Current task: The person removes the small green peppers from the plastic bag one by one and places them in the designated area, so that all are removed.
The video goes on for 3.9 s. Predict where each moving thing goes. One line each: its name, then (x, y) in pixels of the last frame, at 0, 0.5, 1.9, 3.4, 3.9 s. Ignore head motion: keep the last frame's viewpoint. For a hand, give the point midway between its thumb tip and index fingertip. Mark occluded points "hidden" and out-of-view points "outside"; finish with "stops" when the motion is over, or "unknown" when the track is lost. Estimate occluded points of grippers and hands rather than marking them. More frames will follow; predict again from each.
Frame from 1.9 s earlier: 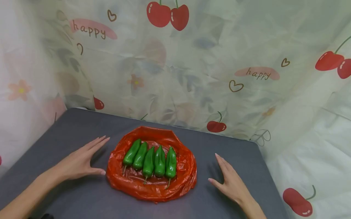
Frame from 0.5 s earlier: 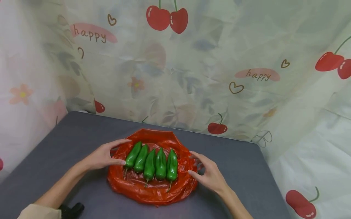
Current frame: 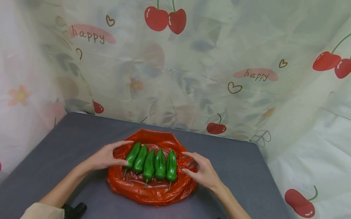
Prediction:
small green pepper: (171, 166) (171, 166) (171, 165) (184, 160) (194, 156)
right hand: (182, 160) (177, 164) (168, 167) (182, 162) (193, 158)

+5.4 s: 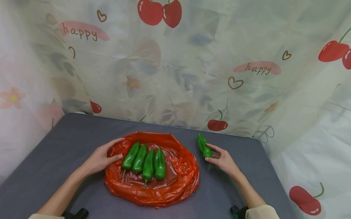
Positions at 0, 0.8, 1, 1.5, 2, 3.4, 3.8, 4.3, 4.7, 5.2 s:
right hand: (205, 149) (207, 148) (207, 147) (210, 147) (212, 146) (188, 152) (181, 156) (173, 160) (169, 162) (165, 164)

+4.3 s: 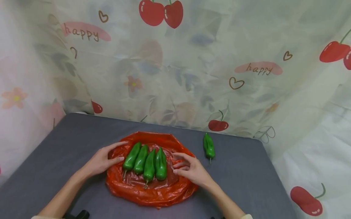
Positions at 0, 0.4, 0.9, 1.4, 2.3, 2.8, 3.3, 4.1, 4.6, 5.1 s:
small green pepper: (161, 165) (161, 165) (161, 165) (160, 165) (159, 165) (161, 164) (165, 162) (176, 157) (186, 153) (198, 148)
right hand: (174, 160) (170, 162) (166, 164) (162, 165) (158, 169) (159, 167) (164, 163) (174, 159) (184, 154) (196, 149)

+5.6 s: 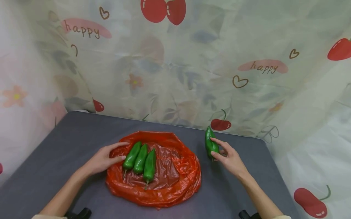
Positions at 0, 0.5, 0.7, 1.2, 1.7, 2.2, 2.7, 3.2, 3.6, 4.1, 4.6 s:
small green pepper: (212, 144) (219, 140) (220, 139) (222, 139) (222, 144) (220, 144) stops
right hand: (209, 144) (217, 140) (218, 140) (221, 140) (221, 142) (220, 146) (221, 146) (226, 145) (226, 144) (216, 146) (201, 150)

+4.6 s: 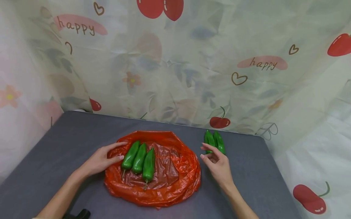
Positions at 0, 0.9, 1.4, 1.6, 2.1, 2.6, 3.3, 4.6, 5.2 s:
small green pepper: (149, 165) (149, 165) (149, 165) (149, 165) (149, 165) (149, 165) (149, 164) (152, 164) (157, 160)
right hand: (201, 148) (179, 156) (171, 159) (168, 160) (160, 163) (151, 166) (148, 165) (152, 164) (158, 161)

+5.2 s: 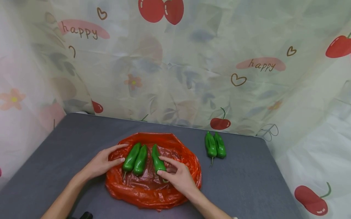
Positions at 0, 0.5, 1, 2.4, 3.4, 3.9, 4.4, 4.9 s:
small green pepper: (159, 161) (169, 157) (182, 153) (222, 146) (234, 146) stops
right hand: (159, 161) (170, 158) (183, 155) (221, 149) (232, 148) (230, 149) (231, 147) (235, 144)

